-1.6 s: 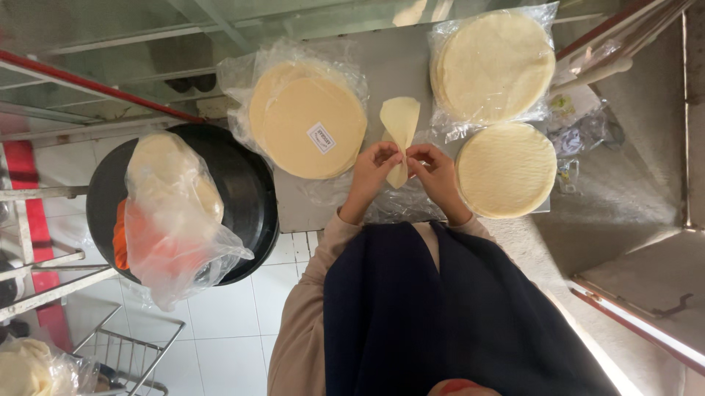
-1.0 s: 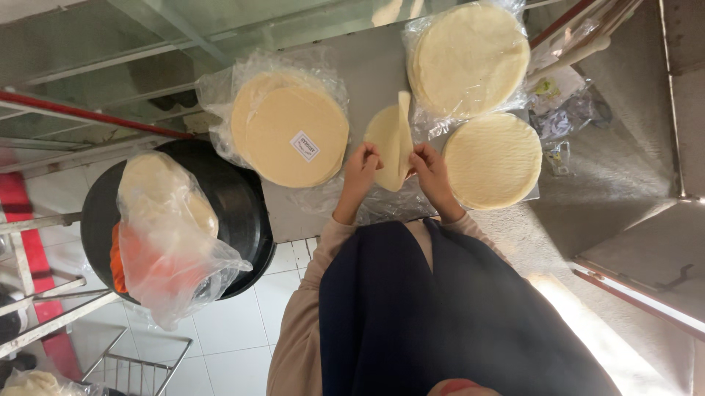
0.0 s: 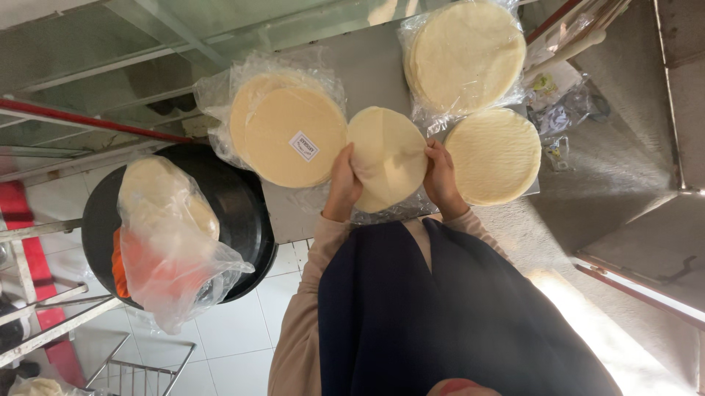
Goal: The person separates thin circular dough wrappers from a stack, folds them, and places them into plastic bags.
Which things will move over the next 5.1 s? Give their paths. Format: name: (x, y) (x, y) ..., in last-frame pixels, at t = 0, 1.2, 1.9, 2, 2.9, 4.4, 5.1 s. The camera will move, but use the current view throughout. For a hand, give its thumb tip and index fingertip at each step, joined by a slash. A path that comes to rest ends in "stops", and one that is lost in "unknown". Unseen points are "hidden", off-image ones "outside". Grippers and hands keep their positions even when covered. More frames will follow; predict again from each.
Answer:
thin round dough wrapper: (381, 157) (256, 170) (482, 149) (516, 146) (549, 173) (504, 145) (504, 145)
thin round dough wrapper: hidden (389, 164) (412, 162) (412, 162) (412, 162) (402, 161) (422, 160)
left hand: (349, 146)/(362, 141) (260, 160)/(272, 146) (464, 135)/(462, 127) (477, 135)/(476, 128) (501, 172)/(505, 165) (363, 136)/(360, 132) (417, 159)/(417, 150)
right hand: (427, 148)/(422, 148) (418, 152)/(427, 143) (509, 155)/(514, 148) (530, 152)/(537, 148) (568, 177)/(573, 175) (437, 158)/(438, 150) (424, 155)/(418, 155)

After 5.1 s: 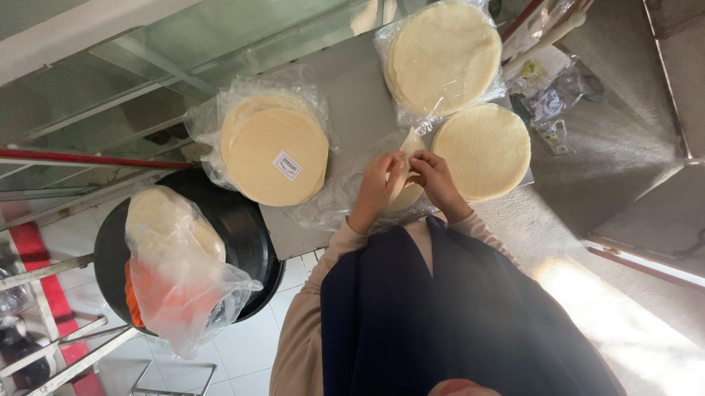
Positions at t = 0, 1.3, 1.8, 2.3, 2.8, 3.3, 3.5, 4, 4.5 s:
thin round dough wrapper: (408, 167) (403, 165) (400, 168) (396, 169) (400, 175) (386, 156) (382, 155) (340, 161) (334, 161)
thin round dough wrapper: hidden hidden hidden (406, 167) (410, 175) (428, 150) (436, 156) (463, 148) (475, 146)
left hand: (404, 166)/(403, 157) (389, 163)/(387, 162) (389, 167)/(390, 159) (381, 154)/(387, 160) (401, 168)/(399, 175) (356, 150)/(371, 149) (346, 146)/(357, 153) (304, 143)/(305, 152) (306, 151)/(281, 138)
right hand: (414, 159)/(408, 160) (412, 163)/(410, 172) (408, 167)/(405, 164) (409, 170)/(409, 169) (416, 151)/(408, 152) (450, 135)/(448, 146) (464, 134)/(461, 145) (497, 135)/(500, 143) (512, 140)/(519, 129)

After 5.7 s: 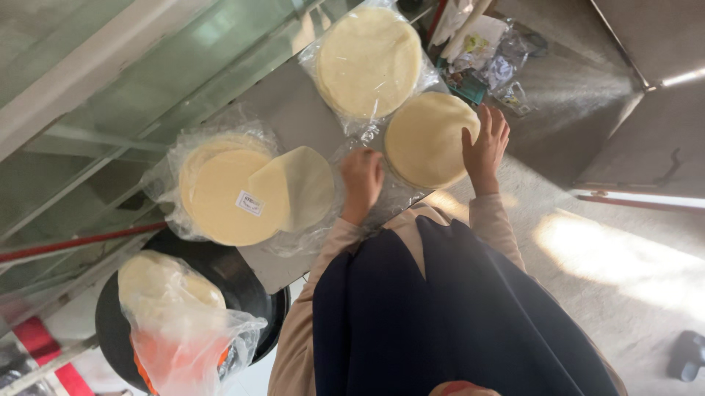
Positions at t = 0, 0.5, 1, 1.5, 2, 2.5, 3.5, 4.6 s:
clear plastic bag: (369, 192) (369, 192) (369, 192) (369, 192) (369, 192) (369, 192) (325, 198) (337, 187)
thin round dough wrapper: (293, 188) (293, 188) (398, 167) (445, 127) (435, 138) (425, 142) (425, 142) hidden
left hand: (377, 168)/(376, 157) (273, 183)/(263, 180) (383, 183)/(386, 167) (414, 153)/(416, 147) (421, 180)/(423, 175) (384, 181)/(387, 170) (289, 211)/(278, 203) (404, 151)/(392, 146)
right hand: (462, 134)/(478, 107) (403, 154)/(403, 130) (403, 172)/(399, 158) (487, 137)/(486, 134) (475, 159)/(472, 149) (469, 153)/(459, 146) (340, 174)/(333, 163) (446, 120)/(455, 114)

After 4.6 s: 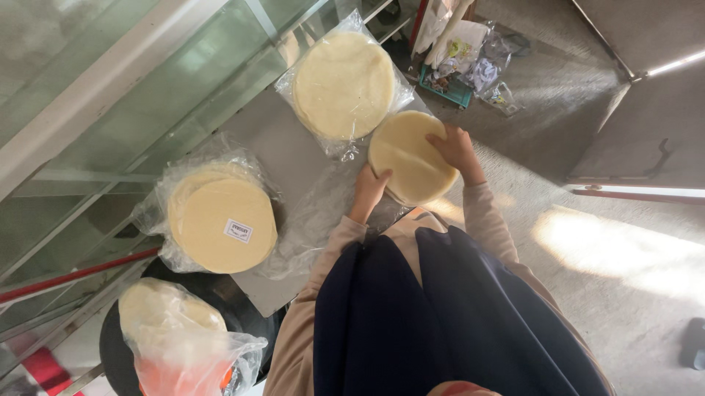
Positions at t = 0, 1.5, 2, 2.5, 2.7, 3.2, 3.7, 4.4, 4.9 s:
stack of small round dough wrappers: (413, 157) (414, 165) (396, 163) (401, 209) (387, 224) (328, 180) (325, 176) (319, 170) (324, 190)
clear plastic bag: (328, 209) (325, 203) (279, 185) (305, 189) (302, 194) (305, 182) (307, 178) (312, 184) (313, 196)
left hand: (391, 169)/(379, 165) (311, 179)/(309, 178) (317, 212)/(319, 216) (340, 206)/(338, 200) (305, 203)/(294, 206) (343, 201)/(341, 188) (386, 206)/(391, 197) (372, 211)/(368, 194) (254, 187)/(257, 188)
right hand: (428, 136)/(436, 129) (421, 171)/(424, 161) (402, 170)/(405, 159) (416, 216)/(408, 204) (402, 233)/(394, 222) (355, 198)/(354, 189) (358, 181)/(347, 166) (357, 160)/(343, 150) (352, 183)/(334, 174)

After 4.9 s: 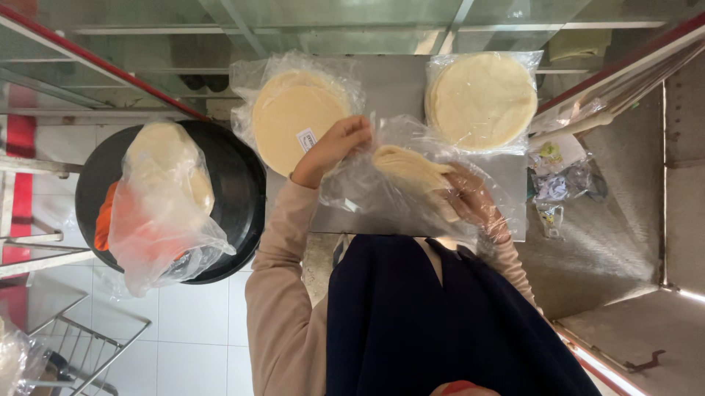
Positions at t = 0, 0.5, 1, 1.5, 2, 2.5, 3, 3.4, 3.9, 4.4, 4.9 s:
stack of small round dough wrappers: (416, 178) (411, 191) (416, 194) (414, 162) (407, 160) (412, 161) (417, 166) (410, 168) (411, 174) (406, 183) (422, 181)
clear plastic bag: (399, 176) (403, 159) (408, 161) (406, 143) (417, 154) (418, 157) (422, 163) (418, 167) (417, 177) (413, 181) (422, 185)
left hand: (370, 131)/(370, 134) (378, 85)/(375, 82) (389, 105)/(383, 91) (471, 217)/(470, 208) (480, 237)/(484, 239) (401, 177)/(414, 172) (409, 193)/(415, 200) (409, 203)/(409, 204) (389, 184)/(373, 173) (374, 172)/(393, 167) (396, 187)/(387, 173)
right hand: (441, 191)/(440, 172) (428, 202)/(428, 186) (461, 217)/(442, 187) (423, 182)/(430, 166) (411, 160)/(415, 151) (418, 162)/(425, 160) (419, 164)/(425, 156) (408, 172)/(414, 166) (431, 169)/(427, 163) (420, 184)/(417, 175) (449, 173)/(449, 163)

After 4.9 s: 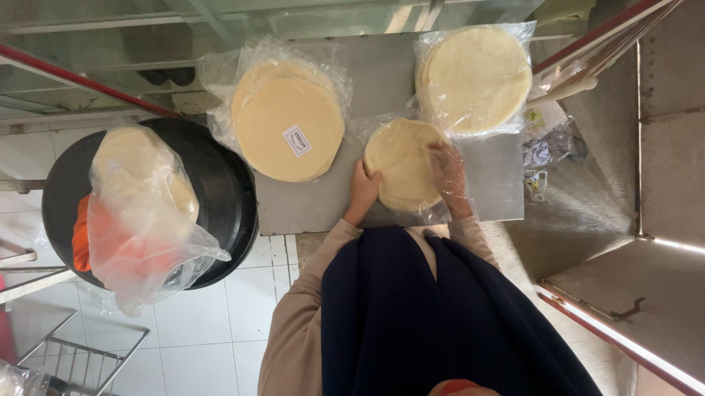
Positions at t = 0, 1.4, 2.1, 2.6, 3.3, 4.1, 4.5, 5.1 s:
stack of small round dough wrappers: (405, 164) (403, 177) (406, 175) (390, 170) (381, 159) stops
clear plastic bag: (405, 167) (407, 182) (406, 178) (390, 175) (376, 164) (379, 166) (382, 168) (393, 180)
left hand: (379, 171)/(369, 157) (359, 179)/(354, 185) (374, 175)/(367, 165) (363, 176)/(360, 168) (343, 176)/(340, 180) (348, 194)/(347, 201) (385, 222)/(376, 211) (352, 200)/(357, 213)
right hand: (432, 154)/(432, 143) (433, 172)/(442, 170) (425, 193)/(426, 182) (415, 184)/(442, 168) (343, 195)/(347, 167) (359, 200)/(361, 174) (416, 223)/(420, 221) (456, 213)/(457, 204)

